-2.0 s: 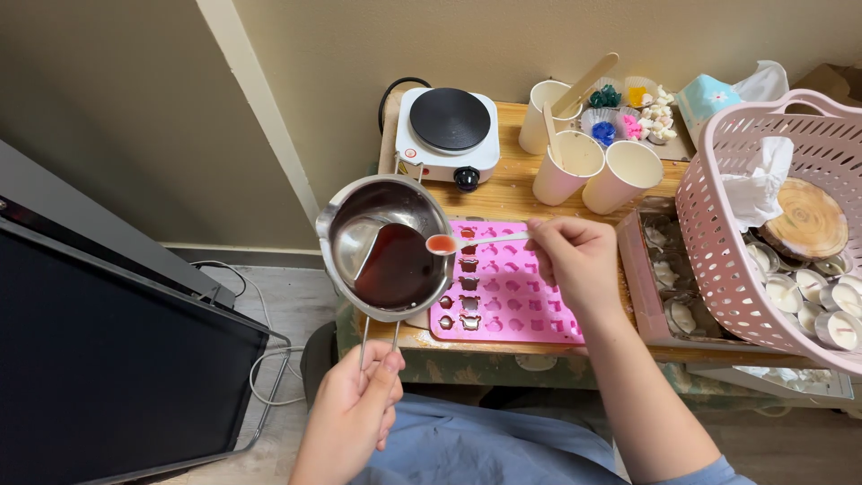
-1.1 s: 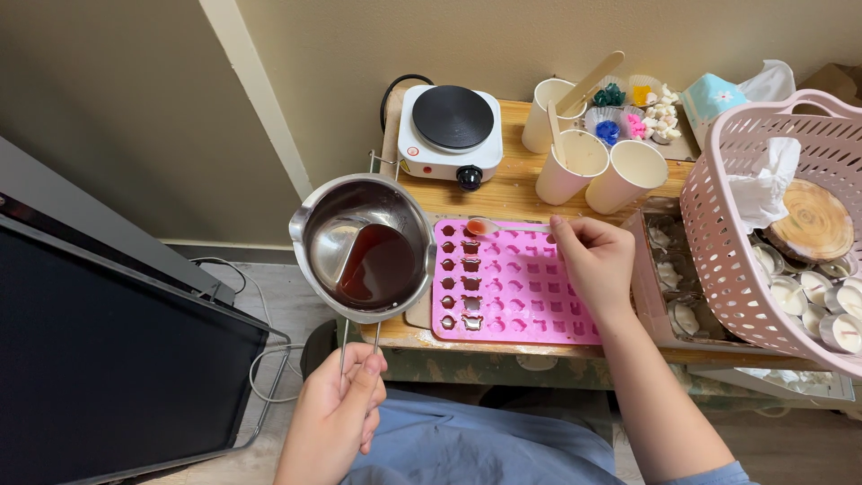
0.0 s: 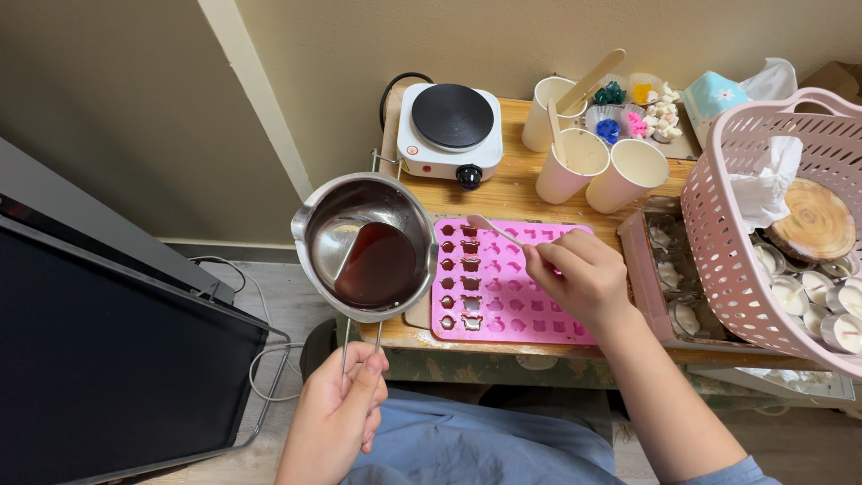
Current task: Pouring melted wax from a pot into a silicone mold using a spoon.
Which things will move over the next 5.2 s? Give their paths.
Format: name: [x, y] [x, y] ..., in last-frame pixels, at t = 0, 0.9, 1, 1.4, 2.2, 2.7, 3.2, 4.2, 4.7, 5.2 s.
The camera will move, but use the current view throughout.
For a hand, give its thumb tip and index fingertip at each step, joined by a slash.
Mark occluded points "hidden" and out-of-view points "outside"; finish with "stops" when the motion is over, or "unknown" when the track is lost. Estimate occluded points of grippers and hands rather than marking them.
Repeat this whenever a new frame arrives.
stainless steel melting pot: [368, 245] [385, 247] [386, 246] [387, 247] [368, 246] [366, 247] [370, 246] [367, 247] [363, 248] [358, 248]
small white plastic spoon: [504, 234] [461, 256] [455, 260] [455, 258] [510, 228] [506, 230] [506, 231] [516, 245] [507, 267] [481, 276]
left hand: [376, 360]/[386, 371] [389, 361]/[397, 368] [391, 362]/[399, 369] [394, 360]/[400, 372] [376, 362]/[385, 372] [369, 364]/[378, 374] [370, 362]/[381, 372] [368, 359]/[379, 373] stops
right hand: [530, 244]/[539, 250] [499, 260]/[505, 269] [492, 263]/[497, 272] [500, 252]/[499, 264] [556, 221]/[552, 238] [548, 226]/[548, 233] [545, 232]/[547, 241] [559, 247]/[560, 260] [552, 273]/[554, 285] [516, 288]/[521, 293]

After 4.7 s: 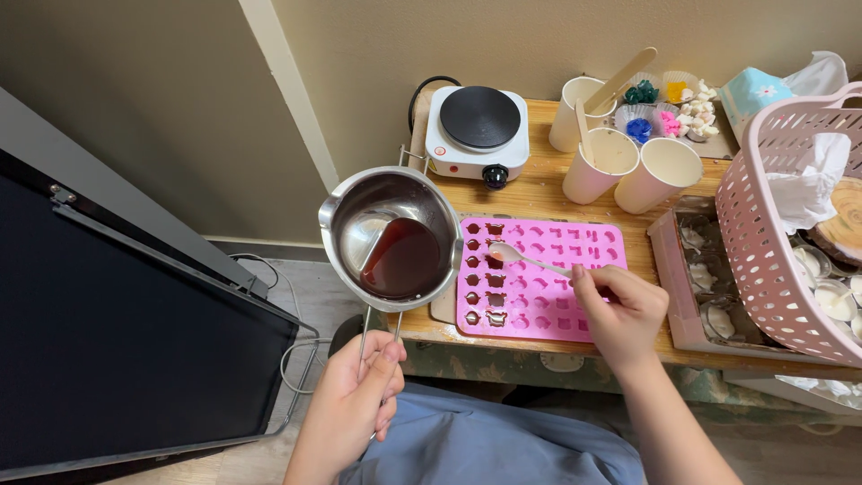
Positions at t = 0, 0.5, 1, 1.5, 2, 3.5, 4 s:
stainless steel melting pot: [393, 238] [389, 238] [388, 238] [390, 237] [392, 237] [450, 250] [451, 251]
small white plastic spoon: [533, 261] [508, 269] [514, 266] [529, 277] [544, 269] [496, 283] [514, 277]
left hand: [393, 347]/[403, 360] [390, 346]/[400, 361] [389, 346]/[400, 360] [391, 347]/[402, 361] [392, 346]/[402, 361] [453, 372]/[455, 378] [454, 372]/[456, 378]
right hand: [579, 268]/[581, 280] [543, 281]/[547, 287] [555, 277]/[558, 284] [568, 298]/[576, 300] [597, 291]/[596, 296] [550, 269]/[546, 291] [573, 264]/[569, 289]

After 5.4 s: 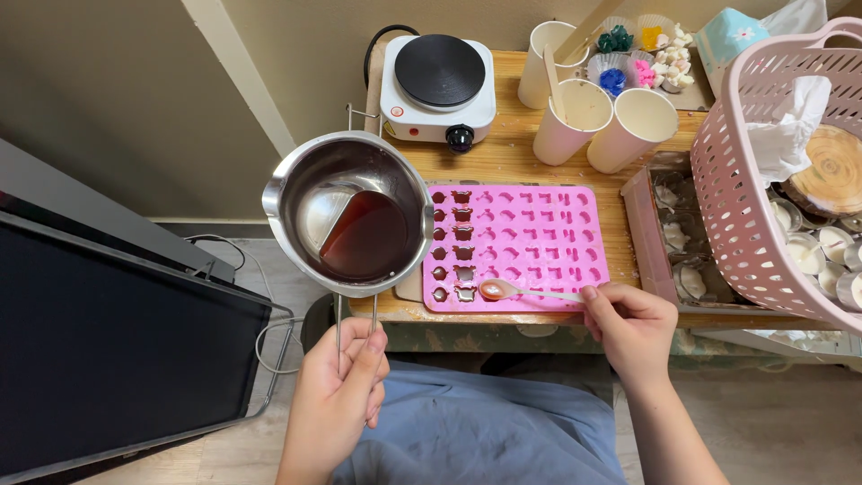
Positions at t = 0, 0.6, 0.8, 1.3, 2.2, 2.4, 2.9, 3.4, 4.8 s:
stainless steel melting pot: [352, 213] [352, 214] [352, 214] [350, 214] [377, 218] [390, 222] [408, 228] [403, 227] [386, 224]
small white plastic spoon: [532, 292] [531, 296] [531, 297] [531, 300] [514, 245] [485, 237] [465, 249] [474, 245] [519, 242]
left hand: [379, 338]/[387, 341] [378, 338]/[386, 344] [377, 339]/[385, 344] [377, 339]/[385, 342] [393, 343]/[400, 350] [404, 347]/[409, 354] [421, 353]/[423, 360] [417, 354]/[419, 361] [404, 350]/[406, 354]
right hand: [589, 289]/[585, 306] [587, 304]/[587, 315] [587, 305]/[584, 315] [584, 314]/[585, 318] [585, 258]/[580, 273] [544, 249]/[543, 256] [513, 243]/[513, 255] [529, 228]/[526, 253] [584, 225]/[576, 250]

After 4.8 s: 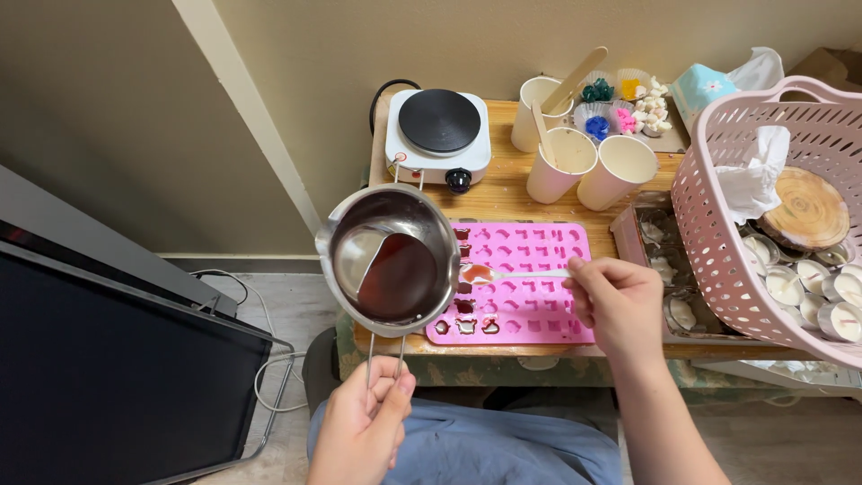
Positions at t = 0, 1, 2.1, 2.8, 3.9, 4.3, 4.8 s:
stainless steel melting pot: [392, 259] [361, 252] [364, 252] [406, 261] [370, 255] stops
small white plastic spoon: [516, 275] [525, 304] [537, 298] [478, 275] [540, 297] [538, 303] [533, 303]
left hand: [408, 380]/[410, 385] [384, 371]/[389, 367] [387, 372]/[392, 375] [422, 383]/[422, 389] [394, 378]/[396, 379] stops
right hand: [576, 260]/[569, 283] [577, 305]/[573, 318] [597, 314]/[596, 316] [518, 272]/[525, 274] [596, 282]/[595, 298] [585, 291]/[592, 305] [575, 296]/[585, 306]

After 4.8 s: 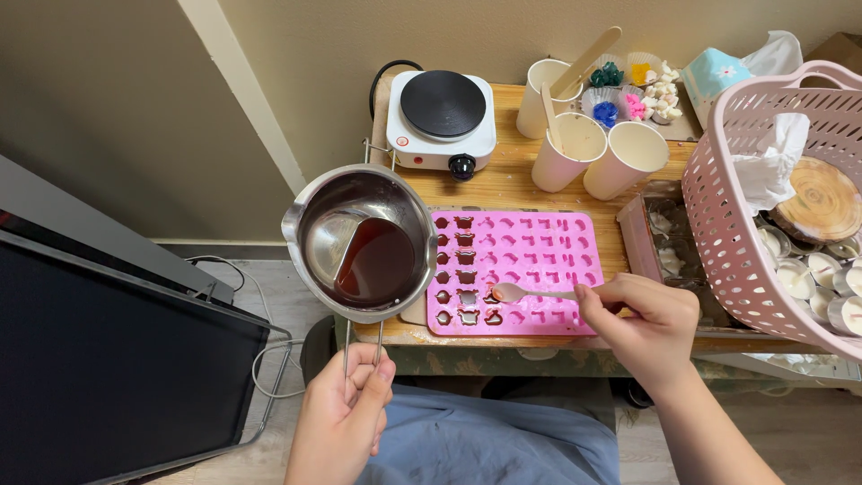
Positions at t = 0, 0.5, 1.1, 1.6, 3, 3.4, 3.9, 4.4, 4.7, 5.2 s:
stainless steel melting pot: [364, 242] [365, 242] [395, 246] [421, 253] [371, 239] [370, 240] [370, 241] [370, 241] [369, 240] [394, 247]
small white plastic spoon: [537, 294] [532, 303] [510, 262] [479, 262] [545, 312] [544, 314] [543, 310] [539, 299] [531, 307] [553, 296]
left hand: [388, 366]/[391, 370] [389, 365]/[392, 369] [414, 372]/[414, 377] [433, 378]/[431, 383] [393, 362]/[396, 367] [392, 363]/[395, 368] [392, 363]/[395, 368] [392, 363]/[395, 368] [392, 363]/[393, 366] [407, 370]/[407, 377]
right hand: [581, 288]/[591, 298] [567, 310]/[580, 314] [561, 262]/[569, 272] [522, 248]/[526, 261] [598, 299]/[608, 321] [593, 302]/[604, 321] [593, 299]/[604, 319] [580, 307]/[590, 312] [571, 321]/[581, 323] [615, 309]/[612, 328]

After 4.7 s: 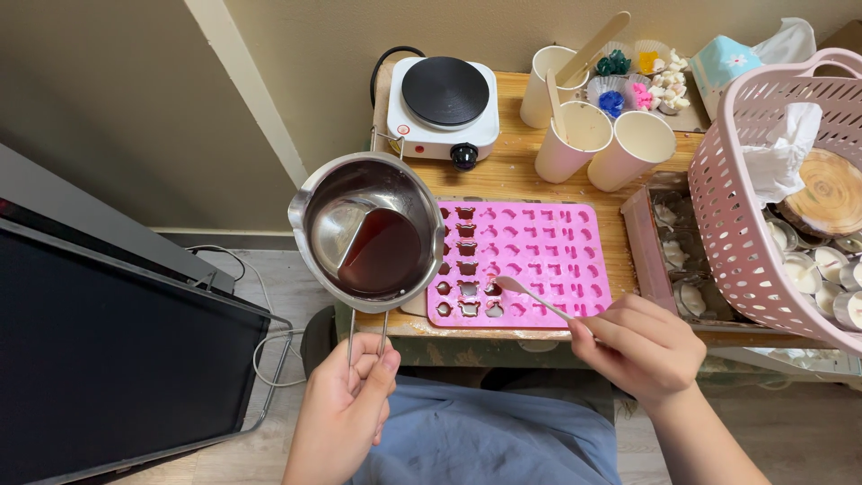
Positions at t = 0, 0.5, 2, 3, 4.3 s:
stainless steel melting pot: [370, 230] [396, 237] [405, 248] [387, 228] [363, 224]
small white plastic spoon: [536, 299] [558, 288] [450, 276] [518, 247] [543, 270]
left hand: [393, 355]/[395, 358] [409, 362]/[409, 369] [417, 376]/[417, 382] [402, 353]/[404, 358] [386, 347]/[389, 355]
right hand: [576, 313]/[587, 315] [622, 301]/[617, 321] [503, 259]/[503, 278] [578, 231]/[575, 253] [593, 258]/[598, 270]

